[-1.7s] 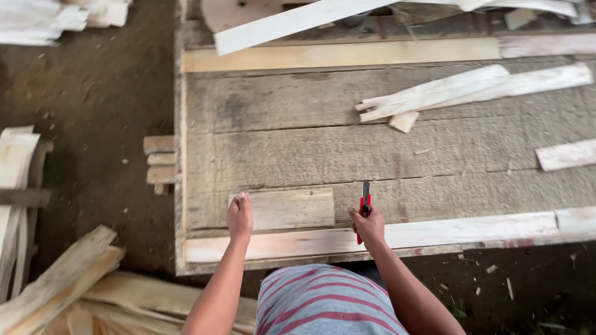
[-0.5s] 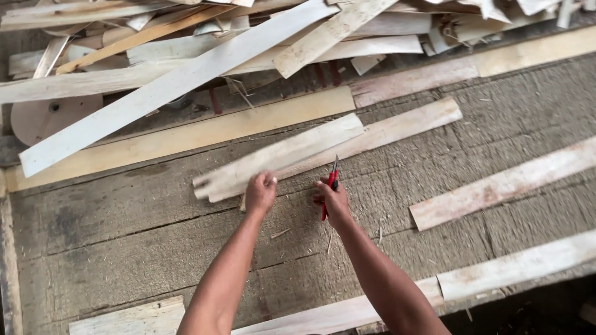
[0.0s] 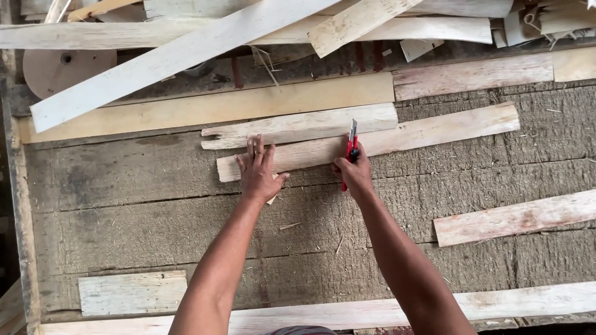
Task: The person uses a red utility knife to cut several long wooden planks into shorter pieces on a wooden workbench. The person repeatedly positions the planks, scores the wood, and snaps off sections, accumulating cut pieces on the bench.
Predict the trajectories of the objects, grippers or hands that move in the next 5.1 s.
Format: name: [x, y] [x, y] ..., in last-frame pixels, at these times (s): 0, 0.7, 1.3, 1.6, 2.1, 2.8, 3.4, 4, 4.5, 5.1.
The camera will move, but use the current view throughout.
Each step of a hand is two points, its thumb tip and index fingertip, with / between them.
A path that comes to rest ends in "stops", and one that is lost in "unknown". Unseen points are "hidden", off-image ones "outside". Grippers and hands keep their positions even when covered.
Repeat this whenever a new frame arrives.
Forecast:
red utility knife: [351, 152] [369, 183] [301, 225] [236, 252] [148, 288] [217, 222] [228, 193] [216, 199] [217, 230] [204, 241]
long pale wooden plank: [371, 143] [363, 163] [284, 214] [212, 249] [108, 289] [84, 291] [86, 286] [86, 286] [43, 202] [91, 190]
left hand: [289, 174]/[273, 144] [290, 204]/[276, 179] [224, 274]/[205, 247] [180, 302]/[157, 273] [108, 312]/[88, 292] [166, 249]/[155, 218] [194, 215]/[187, 189] [182, 232]/[170, 206] [152, 239]/[174, 217] [173, 246]/[174, 223]
right hand: [337, 161]/[346, 141] [352, 175]/[364, 176] [284, 224]/[293, 224] [219, 258]/[228, 255] [131, 301]/[143, 292] [205, 230]/[213, 221] [217, 202]/[227, 196] [207, 211]/[211, 201] [206, 245]/[212, 237] [194, 249]/[206, 243]

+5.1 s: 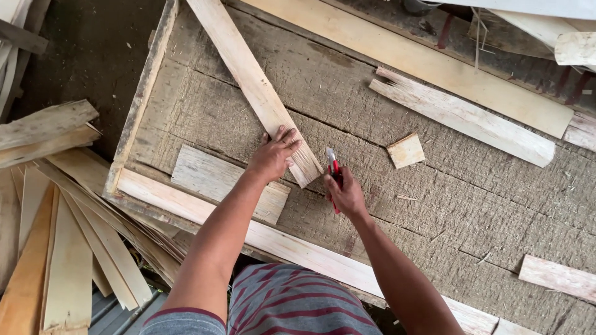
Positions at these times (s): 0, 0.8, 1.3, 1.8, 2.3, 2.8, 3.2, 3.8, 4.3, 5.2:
red utility knife: [334, 175] [316, 155] [317, 157] [322, 166] [328, 177] [337, 190] [346, 174] [333, 165] [318, 160] [319, 173]
long pale wooden plank: [244, 70] [243, 66] [247, 70] [248, 73] [249, 71] [250, 74] [249, 77] [248, 78] [243, 79] [231, 62]
left hand: [290, 164]/[300, 143] [299, 168]/[302, 142] [298, 168]/[303, 142] [299, 168]/[303, 143] [299, 168]/[303, 143] [300, 168]/[304, 142] [297, 168]/[319, 150] [301, 171]/[311, 157] [296, 185]/[305, 161] [270, 147]/[256, 138]
right hand: [325, 178]/[331, 177] [311, 169]/[318, 167] [315, 171]/[322, 170] [321, 179]/[326, 178] [325, 191]/[332, 190] [335, 202]/[341, 201] [331, 186]/[344, 185] [323, 175]/[332, 173] [314, 175]/[322, 170] [301, 183]/[313, 184]

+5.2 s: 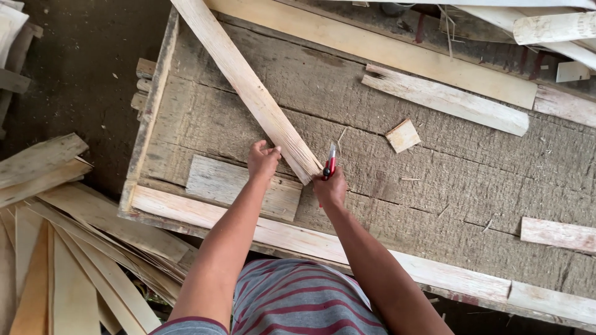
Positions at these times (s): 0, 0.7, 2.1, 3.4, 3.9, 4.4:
red utility knife: [330, 166] [333, 163] [340, 141] [323, 139] [322, 149] [320, 167]
long pale wooden plank: [237, 73] [220, 57] [178, 110] [173, 108] [179, 108] [181, 110]
left hand: [281, 148]/[265, 142] [281, 154]/[301, 133] [305, 152]/[321, 137] [303, 150]/[318, 129] stops
right hand: [315, 177]/[325, 177] [317, 176]/[324, 174] [335, 153]/[342, 149] [312, 149]/[317, 152] [314, 161]/[316, 163] [309, 178]/[314, 180]

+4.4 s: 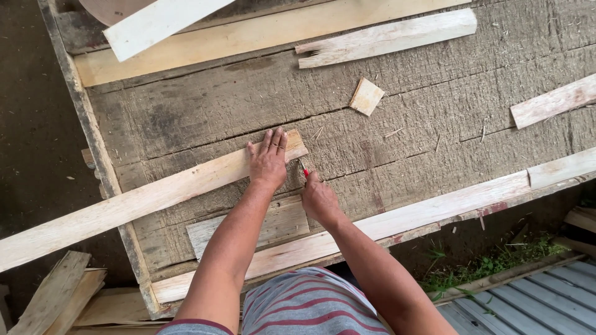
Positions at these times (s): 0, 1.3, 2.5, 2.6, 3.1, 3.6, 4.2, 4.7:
red utility knife: [306, 173] [300, 157] [295, 146] [295, 146] [293, 144] [295, 147] [304, 168] [303, 154]
long pale wooden plank: [149, 198] [144, 198] [142, 201] [142, 201] [141, 201] [138, 202] [144, 200] [137, 203]
right hand: [303, 190]/[308, 188] [297, 172]/[299, 172] [287, 161]/[295, 162] [287, 161]/[295, 161] [289, 162]/[295, 160] [293, 164]/[297, 161] [301, 184]/[303, 184] [295, 168]/[303, 168]

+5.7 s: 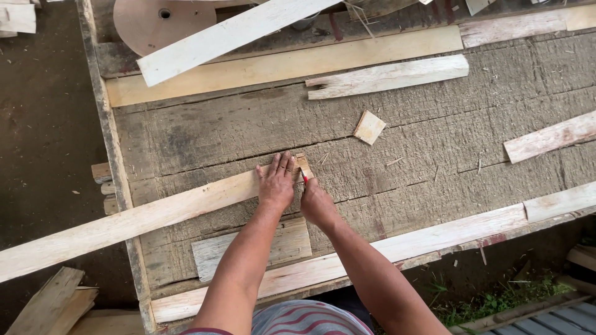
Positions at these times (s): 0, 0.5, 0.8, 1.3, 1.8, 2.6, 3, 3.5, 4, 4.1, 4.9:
red utility knife: [305, 179] [306, 180] [310, 188] [314, 197] [324, 171] [334, 178] [329, 175] [347, 180] [343, 181] [341, 180] [347, 165]
long pale wooden plank: [149, 216] [151, 216] [156, 214] [150, 213] [166, 214] [177, 213] [179, 229] [180, 203] [177, 206] [176, 206] [176, 227]
left hand: [290, 185]/[291, 160] [291, 184]/[296, 162] [292, 184]/[296, 161] [293, 186]/[296, 160] [297, 191]/[301, 159] [310, 199]/[311, 174] [316, 200]/[318, 179] [314, 198]/[319, 173] [311, 198]/[316, 174] [311, 198]/[316, 174] [314, 191]/[311, 171]
right hand: [303, 195]/[305, 196] [303, 196]/[305, 196] [308, 202]/[308, 203] [310, 210]/[316, 208] [308, 165]/[315, 169] [319, 181]/[327, 177] [326, 184]/[331, 181] [335, 180]/[339, 175] [328, 181]/[335, 177] [325, 182]/[333, 177] [331, 168]/[337, 164]

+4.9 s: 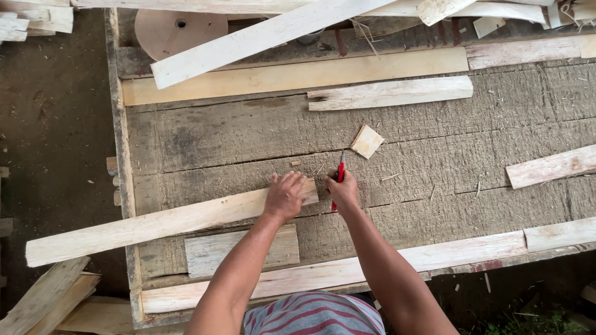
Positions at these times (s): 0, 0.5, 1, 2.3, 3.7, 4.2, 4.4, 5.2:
red utility knife: [340, 175] [327, 159] [343, 178] [475, 269] [332, 171] [323, 186] [312, 177] [202, 193]
long pale wooden plank: [172, 221] [183, 220] [183, 220] [183, 220] [196, 212] [189, 216] [188, 216] [184, 237]
left hand: [306, 198]/[305, 178] [299, 169]/[294, 166] [329, 175]/[329, 174] outside outside [243, 264]/[225, 239] [180, 242]/[171, 209] [165, 246]/[134, 241]
right hand: [324, 177]/[331, 173] [315, 168]/[323, 168] [330, 177]/[333, 174] [470, 261]/[467, 258] [320, 180]/[330, 180] [309, 195]/[320, 192] [298, 188]/[315, 182] [190, 204]/[197, 193]

